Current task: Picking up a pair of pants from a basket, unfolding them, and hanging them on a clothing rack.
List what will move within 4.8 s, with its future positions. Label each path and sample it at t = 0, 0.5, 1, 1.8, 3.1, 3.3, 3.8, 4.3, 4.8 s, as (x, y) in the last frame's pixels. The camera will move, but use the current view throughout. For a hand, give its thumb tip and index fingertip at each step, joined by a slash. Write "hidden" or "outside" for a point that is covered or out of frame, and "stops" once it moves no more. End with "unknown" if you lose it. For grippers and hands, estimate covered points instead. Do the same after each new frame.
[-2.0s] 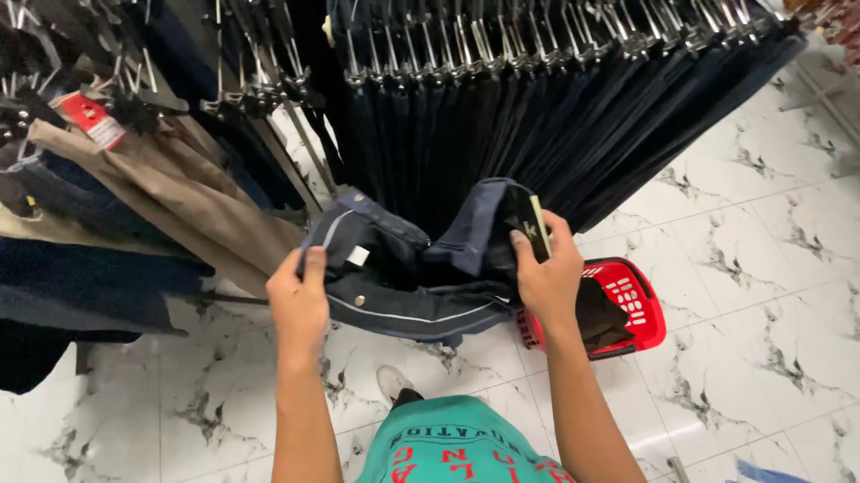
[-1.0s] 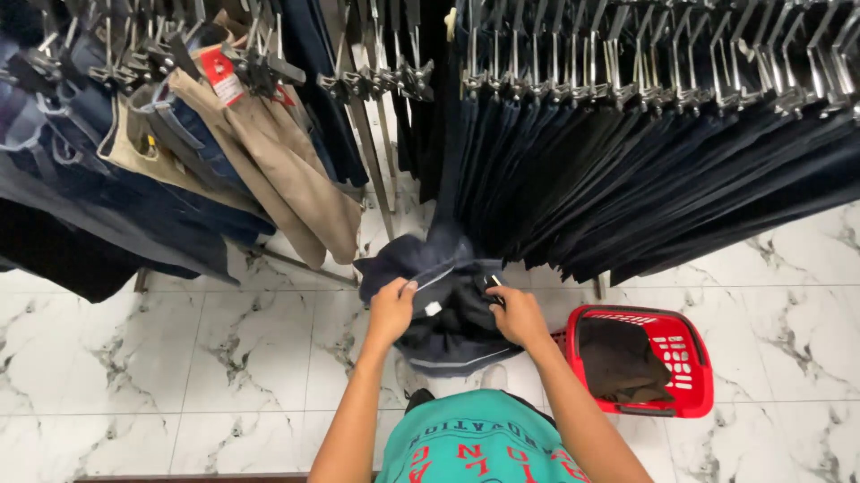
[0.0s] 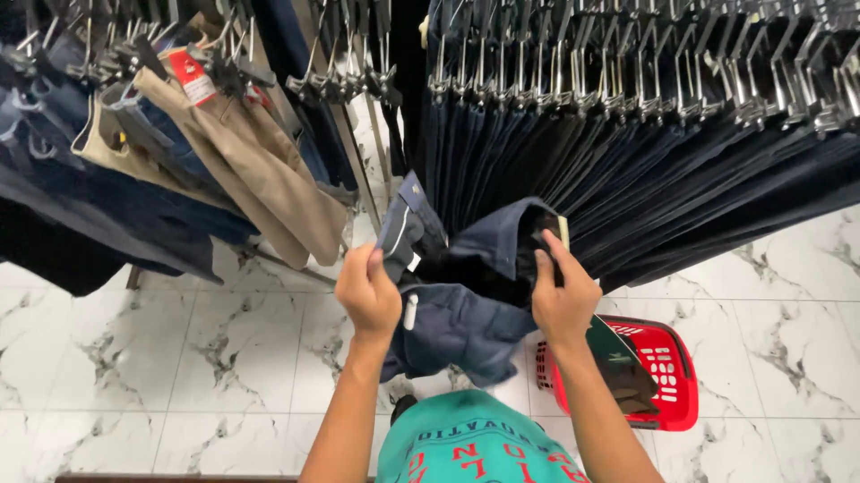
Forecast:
navy blue pants: (464, 295) (461, 322) (457, 339) (459, 325) (481, 304) (464, 336) (480, 337) (486, 330) (489, 345)
left hand: (375, 249)/(384, 252) (404, 267)/(403, 268) (413, 299)/(413, 306) (405, 261)/(404, 264) (401, 274)/(402, 278) (429, 298)/(420, 302) (428, 327)/(423, 275) (433, 325)/(445, 319) (484, 290)/(459, 276)
right hand: (541, 251)/(544, 232) (515, 285)/(510, 267) (499, 332)/(487, 318) (515, 275)/(512, 257) (559, 259)/(559, 242) (506, 331)/(497, 317) (525, 300)/(513, 294) (534, 284)/(526, 276) (503, 298)/(492, 290)

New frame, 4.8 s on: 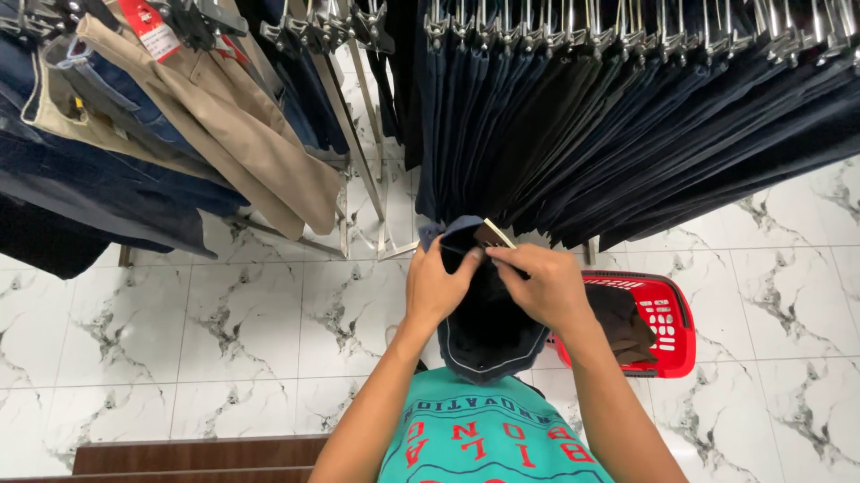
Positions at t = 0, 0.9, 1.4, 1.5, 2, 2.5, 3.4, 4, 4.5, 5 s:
navy blue pants: (486, 311) (437, 268) (448, 270) (449, 278) (452, 282) (445, 281) (452, 271) (439, 264) (445, 318) (448, 299)
left hand: (482, 253)/(455, 236) (406, 222)/(405, 255) (408, 232)/(407, 257) (407, 249)/(404, 265) (397, 260)/(391, 256) (413, 260)/(400, 257) (385, 251)/(384, 243) (363, 233)/(359, 237) (408, 269)/(405, 269) (409, 269)/(400, 273)
right hand: (502, 262)/(490, 255) (519, 284)/(502, 278) (499, 294)/(493, 257) (514, 289)/(506, 253) (516, 266)/(492, 250) (493, 281)/(482, 274) (522, 245)/(520, 224) (533, 229)/(542, 200) (506, 284)/(495, 261) (502, 300)/(491, 290)

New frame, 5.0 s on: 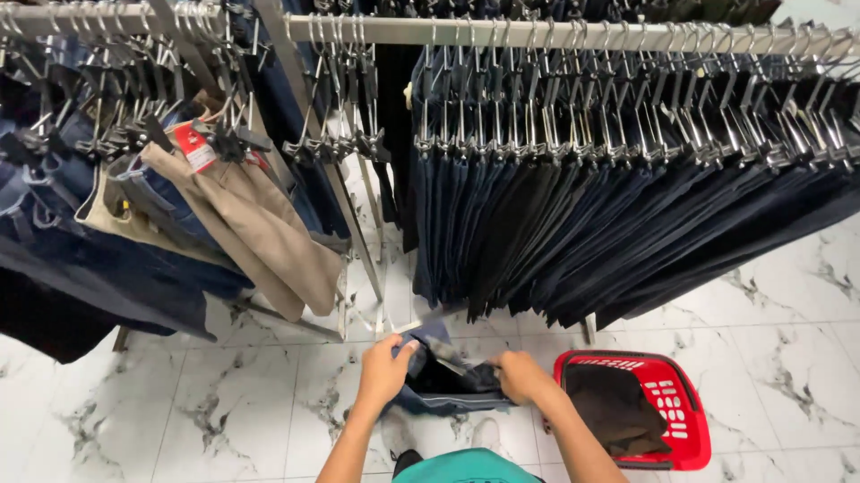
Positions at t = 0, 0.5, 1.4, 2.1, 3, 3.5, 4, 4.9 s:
navy blue pants: (450, 376) (443, 344) (471, 344) (433, 344) (465, 324) (487, 329) (479, 330) (469, 336)
left hand: (412, 346)/(404, 352) (393, 332)/(386, 338) (427, 337)/(439, 321) (390, 334)/(405, 277) (396, 364)/(394, 294) (377, 378)/(423, 337) (397, 372)/(408, 315) (417, 350)/(396, 312)
right hand: (502, 374)/(491, 366) (500, 353)/(489, 345) (533, 296)/(502, 303) (508, 346)/(490, 333) (520, 306)/(518, 323) (557, 282)/(545, 307) (552, 285)/(540, 314) (546, 297)/(531, 324)

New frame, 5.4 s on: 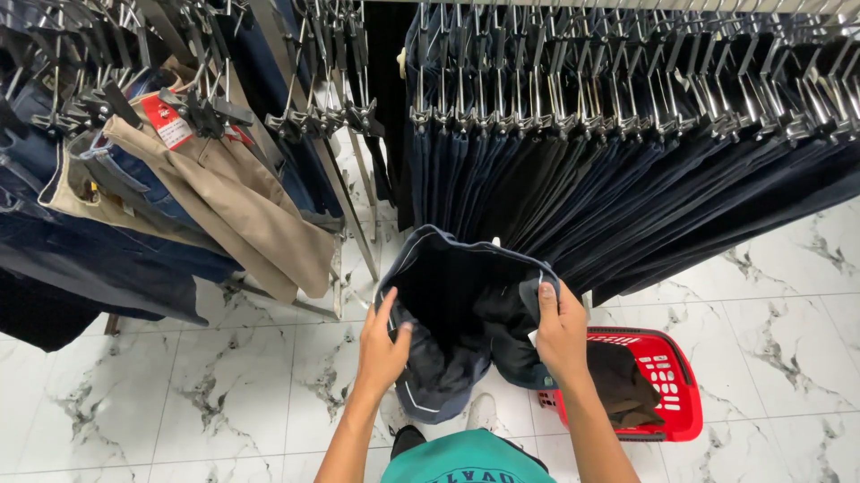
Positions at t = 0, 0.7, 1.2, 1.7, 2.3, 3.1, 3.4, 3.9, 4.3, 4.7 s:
navy blue pants: (460, 317) (456, 318) (449, 301) (467, 302) (446, 289) (463, 320) (457, 297) (445, 299) (429, 310) (426, 321)
left hand: (406, 328)/(397, 287) (398, 333)/(406, 297) (364, 302)/(326, 266) (393, 304)/(362, 255) (382, 310)/(356, 278) (424, 328)/(432, 316) (402, 266)/(399, 230) (427, 258)/(432, 224) (366, 306)/(381, 292) (339, 300)/(339, 295)
right hand: (548, 282)/(529, 307) (506, 332)/(494, 318) (575, 302)/(582, 262) (583, 282)/(586, 248) (558, 289)/(563, 254) (522, 275)/(489, 255) (532, 260)/(524, 241) (464, 342)/(470, 330) (490, 334)/(491, 342) (494, 288)/(502, 292)

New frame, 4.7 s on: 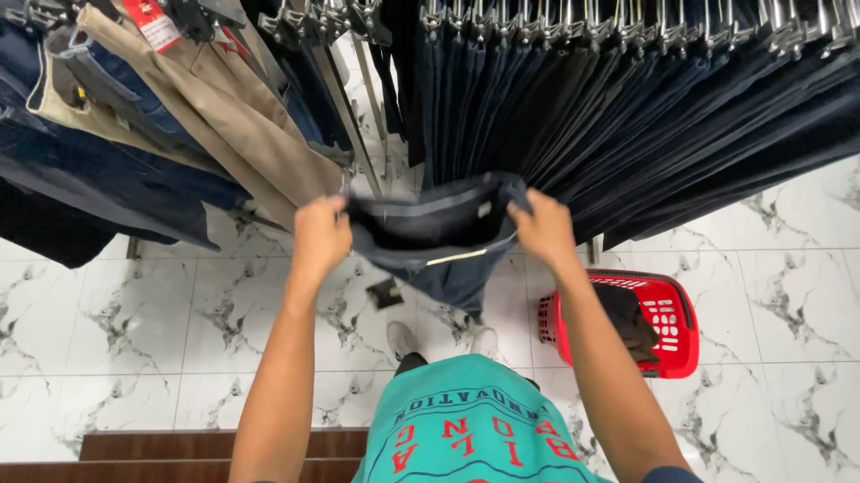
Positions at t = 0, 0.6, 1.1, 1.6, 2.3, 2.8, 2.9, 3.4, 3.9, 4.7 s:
navy blue pants: (437, 241) (448, 262) (448, 256) (465, 262) (482, 244) (486, 265) (487, 272) (469, 293) (466, 299) (474, 242)
left hand: (345, 216)/(345, 211) (372, 277)/(381, 268) (382, 254)/(376, 222) (499, 301)/(493, 281) (488, 263)/(476, 262) (500, 279)/(487, 280) (501, 281)/(491, 283) (510, 287)/(500, 293) (509, 297)/(503, 300) (498, 289)/(496, 292)
right hand: (511, 210)/(519, 214) (513, 280)/(514, 272) (513, 253)/(510, 267) (502, 252)/(496, 262) (525, 222)/(527, 233) (523, 245)/(527, 256) (519, 248)/(531, 257) (491, 279)/(460, 267) (485, 300)/(460, 282) (492, 263)/(507, 224)

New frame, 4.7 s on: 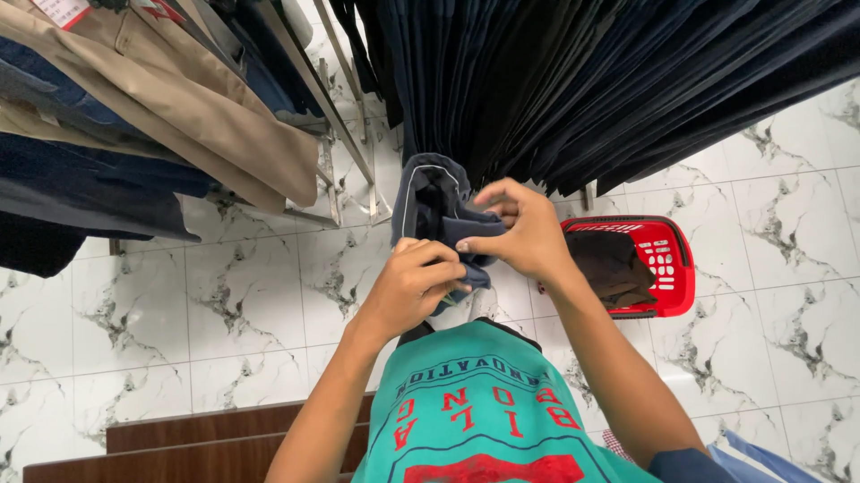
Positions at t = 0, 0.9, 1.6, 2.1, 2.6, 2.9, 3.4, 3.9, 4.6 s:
navy blue pants: (441, 225) (417, 228) (466, 244) (458, 225) (415, 229) (392, 224) (375, 234) (400, 244) (421, 242)
left hand: (468, 276)/(466, 279) (463, 245)/(457, 245) (389, 261)/(397, 223) (361, 234)/(354, 235) (334, 238)/(309, 236) (294, 198)/(257, 181) (451, 253)/(465, 209) (464, 241)/(455, 202) (446, 212)/(463, 184)
right hand: (463, 246)/(477, 202) (450, 273)/(447, 237) (541, 204)/(540, 197) (578, 195)/(580, 183) (560, 140)/(549, 171) (530, 141)/(530, 183) (486, 178)/(483, 218) (472, 220)/(482, 193) (459, 232)/(477, 224)

